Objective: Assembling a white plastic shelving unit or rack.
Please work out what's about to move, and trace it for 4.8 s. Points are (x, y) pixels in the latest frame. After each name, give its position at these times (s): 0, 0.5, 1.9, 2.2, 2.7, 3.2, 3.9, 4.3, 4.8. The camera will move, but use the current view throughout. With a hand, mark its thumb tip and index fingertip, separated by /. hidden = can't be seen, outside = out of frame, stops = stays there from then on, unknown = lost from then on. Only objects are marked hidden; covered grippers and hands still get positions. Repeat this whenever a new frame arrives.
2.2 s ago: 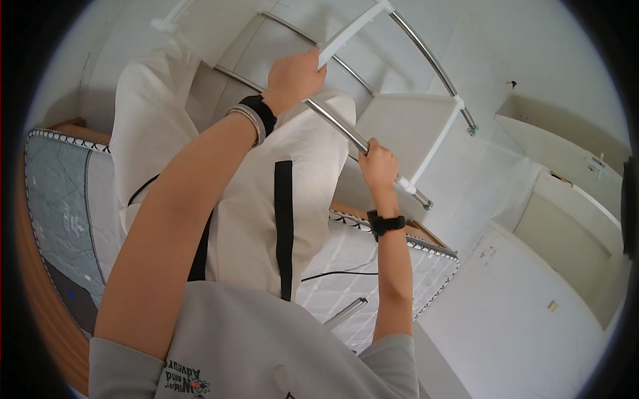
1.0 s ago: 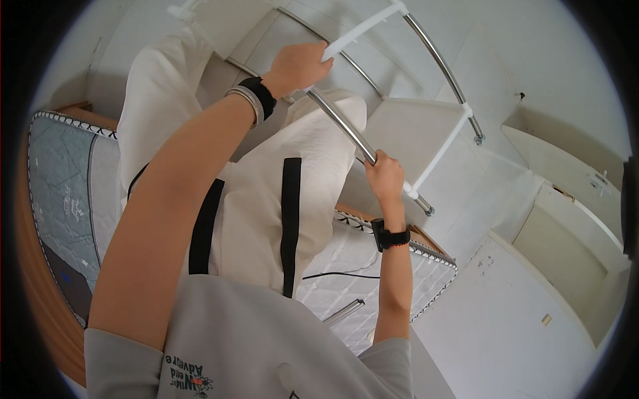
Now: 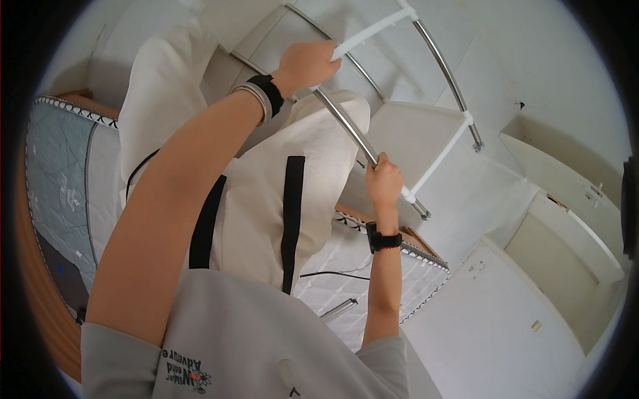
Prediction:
steel tube: (359, 140) (361, 142) (360, 143) (357, 144) (359, 137) (361, 145) (356, 146) (352, 149) (360, 193)
right hand: (371, 166)/(380, 167) (363, 166)/(376, 172) (360, 163)/(366, 168) (356, 166)/(364, 173) (362, 153)/(369, 156) (363, 165)/(371, 171) (359, 163)/(366, 170) (354, 170)/(363, 177) (354, 213)/(360, 220)

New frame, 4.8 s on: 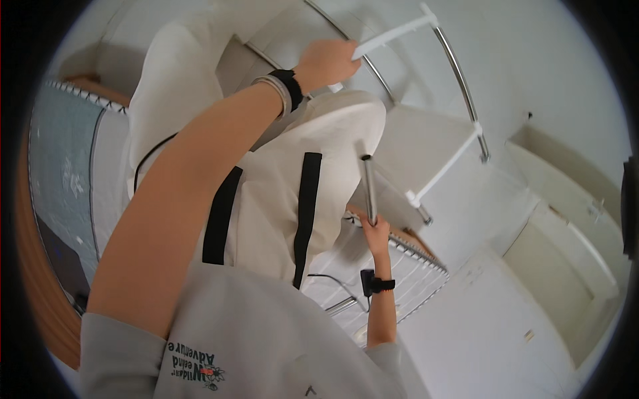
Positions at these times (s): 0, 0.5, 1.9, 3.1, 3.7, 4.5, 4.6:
white shelf rack with steel poles: (402, 100) (402, 117) (390, 103) (393, 104) (392, 102) (410, 116) (413, 113)
white shelf panel with two steel poles: (255, 14) outside (289, 3) (293, 3) (290, 2) outside outside
steel tube: (369, 195) (424, 312) (328, 310) (339, 304) (345, 309) hidden hidden
bunch of steel tubes: (341, 310) (341, 310) (341, 310) (349, 305) (351, 308) stops
left hand: (359, 65)/(352, 59) (362, 59)/(350, 45) (348, 52)/(334, 30) (350, 53)/(338, 32) (344, 55)/(338, 35) (346, 70)/(330, 59) (347, 71)/(331, 61)
right hand: (362, 214)/(368, 221) (418, 310)/(411, 309) (313, 313)/(334, 313) (348, 294)/(356, 306) (360, 297)/(363, 307) (420, 201)/(425, 195) (420, 190)/(425, 183)

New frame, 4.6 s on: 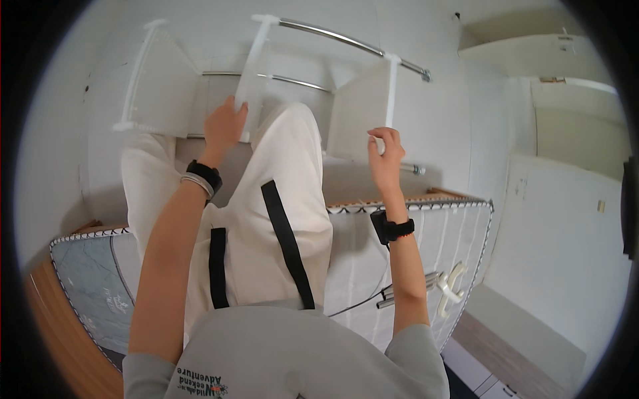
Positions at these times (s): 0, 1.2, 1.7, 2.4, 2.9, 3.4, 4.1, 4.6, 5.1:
white shelf rack with steel poles: (313, 91) (298, 89) (304, 86) (314, 92) (307, 86) (304, 82) (297, 88) (303, 85) (293, 88)
white shelf panel with two steel poles: (165, 85) (147, 92) (157, 84) (160, 85) (150, 81) (151, 70) (150, 78) (155, 122) (149, 119)
left hand: (244, 104)/(231, 106) (140, 93)/(126, 89) (140, 103)/(134, 109) (159, 97)/(139, 89) (248, 97)/(236, 86) (243, 95)/(234, 95) (130, 102)/(118, 99) (165, 151)/(143, 145) (145, 125)/(136, 129)
right hand: (373, 144)/(373, 136) (376, 137)/(395, 127) (375, 150)/(401, 137) (365, 151)/(392, 133) (348, 165)/(375, 140) (343, 165)/(378, 146) (371, 141)/(389, 126) (390, 99)/(405, 84) (262, 90)/(285, 66)

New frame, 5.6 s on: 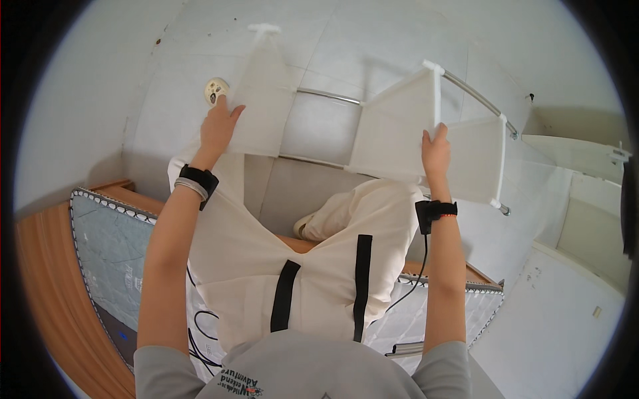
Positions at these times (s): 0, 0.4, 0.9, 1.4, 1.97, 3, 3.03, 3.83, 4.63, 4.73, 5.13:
white shelf rack with steel poles: (431, 143) (441, 144) (444, 144) (452, 143) (455, 143) (436, 129) stops
white shelf panel with two steel poles: (257, 100) (234, 108) (230, 106) (224, 107) (225, 108) (253, 119) (247, 120) (186, 120) (162, 263) (142, 216) (135, 235)
left hand: (244, 105)/(225, 103) (213, 114)/(198, 111) (204, 115)/(193, 109) (198, 115)/(188, 111) (196, 115)/(188, 110) (244, 137)/(233, 140) (240, 137)/(229, 141) (154, 163)/(155, 164) (69, 255)/(80, 234) (39, 257)/(50, 243) (117, 212)/(141, 182)
right hand: (427, 133)/(442, 126) (435, 149)/(449, 142) (438, 150)/(451, 142) (448, 158)/(461, 150) (453, 157)/(465, 150) (418, 151)/(427, 147) (417, 152)/(425, 147) (418, 166)/(436, 158) (457, 237)/(439, 253) (453, 246)/(433, 260) (285, 281)/(313, 275)

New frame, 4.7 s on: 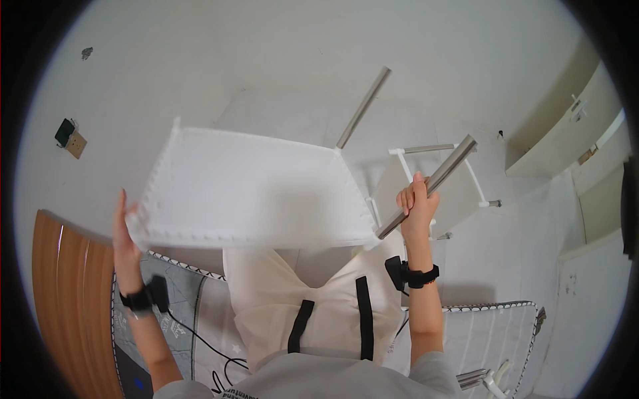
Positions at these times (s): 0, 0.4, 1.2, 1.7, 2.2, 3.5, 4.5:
white shelf panel with two steel poles: (255, 190) (264, 177) (261, 218) (290, 225) (303, 228) (309, 243) (342, 249)
left hand: (128, 198)/(148, 195) (205, 220)/(227, 210) (276, 227)/(272, 225) (295, 213)/(291, 220) (310, 227)/(302, 239) (320, 282)/(318, 280) (330, 314)/(324, 299)
right hand: (419, 172)/(418, 191) (345, 174)/(356, 185) (341, 191)/(345, 202) (350, 224)/(364, 218) (330, 260)/(332, 254) (335, 290)/(337, 290) (345, 309)/(351, 307)

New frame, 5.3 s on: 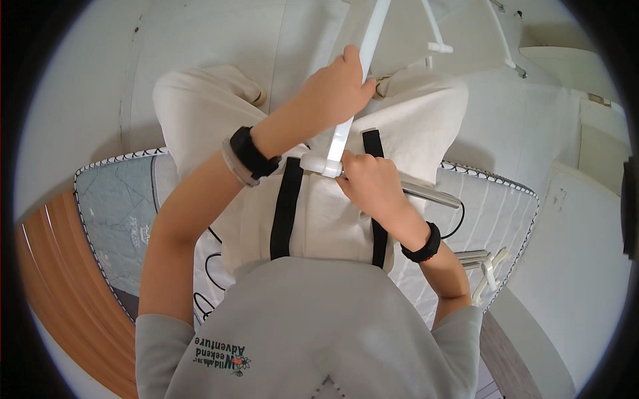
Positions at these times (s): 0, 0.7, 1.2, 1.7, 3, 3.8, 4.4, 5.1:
white shelf panel with two steel poles: (359, 70) (344, 70) (343, 69) (337, 70) (328, 70) (326, 71) (323, 70) (328, 74)
left hand: (378, 79)/(350, 69) (353, 129)/(327, 130) (349, 133)/(328, 127) (349, 137)/(325, 129) (319, 147)/(338, 127) (317, 148)/(333, 129) (311, 146)/(324, 126) (330, 153)/(328, 137)
right hand: (343, 176)/(353, 171) (339, 161)/(344, 158) (340, 161)/(348, 159) (348, 151)/(354, 145) (370, 178)/(391, 176) (389, 174)/(403, 171) (392, 171)/(403, 173) (330, 181)/(345, 179)

